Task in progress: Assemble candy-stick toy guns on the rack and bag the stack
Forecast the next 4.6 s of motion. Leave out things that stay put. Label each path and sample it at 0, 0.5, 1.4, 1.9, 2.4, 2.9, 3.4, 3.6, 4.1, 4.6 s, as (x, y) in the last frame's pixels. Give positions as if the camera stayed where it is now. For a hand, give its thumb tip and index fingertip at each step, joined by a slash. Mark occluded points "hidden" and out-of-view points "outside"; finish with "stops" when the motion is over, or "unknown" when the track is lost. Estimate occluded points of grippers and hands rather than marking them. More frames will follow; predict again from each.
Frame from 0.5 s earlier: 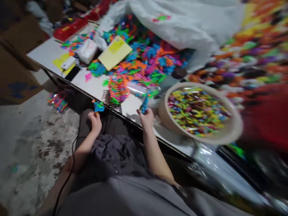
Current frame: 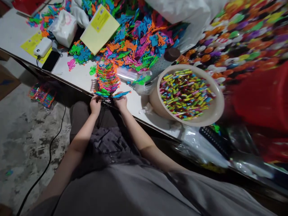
blue toy gun with candy stick: (122, 94) (118, 94) (109, 92) (109, 88) (109, 88) hidden hidden hidden hidden hidden
blue and green toy gun: (103, 94) (101, 103) (105, 94) (103, 91) (102, 87) hidden hidden hidden hidden hidden
green toy gun with blue insert: (142, 80) (142, 80) (142, 80) (142, 80) (142, 80) (142, 80) (137, 75) (136, 77) (123, 124) (106, 122)
left hand: (101, 98)/(99, 97) (100, 101)/(99, 98) (101, 97)/(100, 95) (101, 95)/(100, 93) (103, 93)/(101, 87) (128, 104)/(128, 101) (137, 77)/(140, 70) (134, 80)/(137, 74) (121, 127)/(124, 122) (104, 129)/(104, 124)
right hand: (113, 96)/(117, 96) (112, 97)/(115, 97) (111, 96)/(111, 94) (111, 94)/(112, 90) (112, 92)/(114, 89) (196, 101)/(204, 96) (200, 99)/(195, 99) (201, 98)/(194, 101) (197, 106)/(192, 106) (211, 107)/(208, 103)

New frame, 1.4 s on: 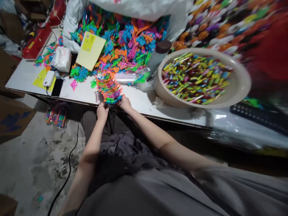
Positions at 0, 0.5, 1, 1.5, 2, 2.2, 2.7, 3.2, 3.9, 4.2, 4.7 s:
blue and green toy gun: (111, 103) (109, 101) (107, 97) hidden hidden hidden hidden hidden hidden hidden hidden
green toy gun with blue insert: (142, 78) (142, 78) (142, 78) (142, 78) (137, 76) (136, 79) (138, 127) (120, 130) (110, 128) (108, 125) (109, 122)
yellow candy stick: hidden hidden hidden hidden hidden hidden hidden hidden (117, 126) (117, 122) (117, 119)
left hand: (108, 106)/(107, 104) (108, 105)/(106, 103) (109, 102)/(105, 97) (137, 106)/(136, 103) (137, 78)/(138, 71) (135, 81)/(136, 75) (137, 131)/(139, 125) (120, 137)/(118, 132) (112, 126)/(106, 122) (112, 123)/(106, 120) (115, 121)/(107, 119)
right hand: (117, 102)/(117, 100) (117, 101)/(116, 97) (117, 99)/(118, 95) (213, 83)/(220, 74) (216, 79)/(210, 80) (217, 78)/(210, 82) (216, 88)/(210, 89) (233, 84)/(228, 81) (119, 126)/(118, 124) (119, 122)/(117, 120) (117, 118)/(116, 120)

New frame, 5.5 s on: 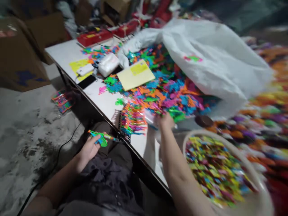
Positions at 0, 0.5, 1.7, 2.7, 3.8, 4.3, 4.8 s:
green toy gun with blue insert: (99, 139) (103, 147) (113, 161) (108, 150) (110, 149) (120, 140) (122, 124)
green toy gun with pink insert: (173, 114) (167, 127) (111, 148) (115, 143) (136, 130) (135, 129) (134, 128)
yellow candy stick: (112, 139) (115, 153) (122, 169) (116, 162) hidden hidden hidden
left hand: (101, 135)/(100, 134) (110, 144)/(106, 141) (115, 156)/(113, 147) (113, 156)/(112, 145) (109, 159)/(110, 144) (118, 143)/(115, 137) (122, 128)/(117, 124)
right hand: (157, 115)/(160, 115) (169, 128)/(164, 128) (130, 155)/(125, 149) (123, 151)/(121, 149) (133, 133)/(134, 133) stops

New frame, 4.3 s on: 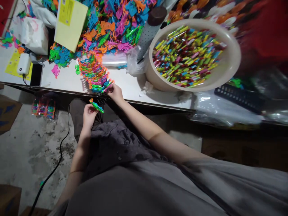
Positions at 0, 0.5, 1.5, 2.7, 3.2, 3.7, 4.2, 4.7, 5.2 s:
green toy gun with blue insert: (97, 107) (93, 93) (96, 91) (97, 84) hidden hidden hidden hidden hidden
left hand: (99, 110)/(93, 107) (96, 95)/(90, 96) (98, 93)/(93, 93) (97, 90)/(91, 84) (95, 92)/(90, 88) (83, 117)/(81, 115) (83, 123)/(81, 121) (79, 126)/(78, 124) (78, 110)/(78, 108)
right hand: (107, 92)/(109, 90) (108, 92)/(110, 91) (106, 89)/(106, 89) (146, 66)/(145, 61) (179, 78)/(181, 67) (168, 81)/(178, 66) (174, 75)/(179, 72) (185, 65)/(187, 64) (182, 67)/(179, 66)

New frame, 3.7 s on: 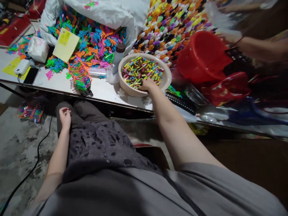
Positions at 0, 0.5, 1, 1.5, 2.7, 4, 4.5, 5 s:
blue toy gun with pink insert: hidden hidden hidden hidden (104, 61) (99, 93) stops
blue toy gun with green insert: hidden hidden hidden hidden hidden (110, 85) (79, 110) (73, 113)
pink toy gun: hidden hidden hidden hidden hidden (107, 86) (76, 111) (74, 121)
left hand: (68, 110)/(66, 109) (67, 116)/(66, 114) (64, 119)/(63, 117) (65, 107)/(66, 106) (71, 107)/(71, 107) (64, 115)/(65, 113) (82, 113)/(77, 103) (76, 114)/(76, 112)
right hand: (135, 89)/(142, 81) (139, 86)/(142, 85) (143, 79)/(145, 79) (142, 81)/(141, 80) (105, 68)/(106, 60) (108, 86)/(110, 83) (74, 113)/(75, 108) (76, 107)/(75, 105)

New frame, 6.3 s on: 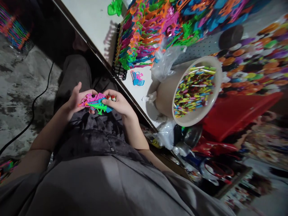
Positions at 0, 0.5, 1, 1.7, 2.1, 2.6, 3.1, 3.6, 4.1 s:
blue toy gun with green insert: (100, 107) (94, 92) (95, 91) (95, 95) (95, 97) (146, 89) (149, 73) stops
pink toy gun: (91, 99) (87, 84) (82, 83) (82, 86) (83, 89) (88, 89) (91, 98) (99, 96) (98, 99)
yellow-green candy stick: hidden (108, 93) (110, 92) (108, 95) (104, 100) (148, 96) (149, 90) (150, 82) (150, 82)
red candy stick: hidden hidden hidden hidden hidden hidden (159, 84) (113, 96) (107, 98)
left hand: (80, 80)/(99, 97) (97, 91)/(95, 85) (97, 89)/(92, 83) (96, 91)/(90, 86) (96, 94)/(91, 88) (97, 91)/(92, 88) (94, 90)/(92, 93) (102, 96)/(98, 89) (101, 100)/(96, 92)
right hand: (102, 101)/(104, 99) (101, 93)/(102, 91) (106, 93)/(105, 90) (104, 96)/(104, 94) (101, 101)/(101, 99) (146, 96)/(143, 95) (158, 78)/(159, 78) (111, 97)/(112, 95) (108, 98)/(105, 98)

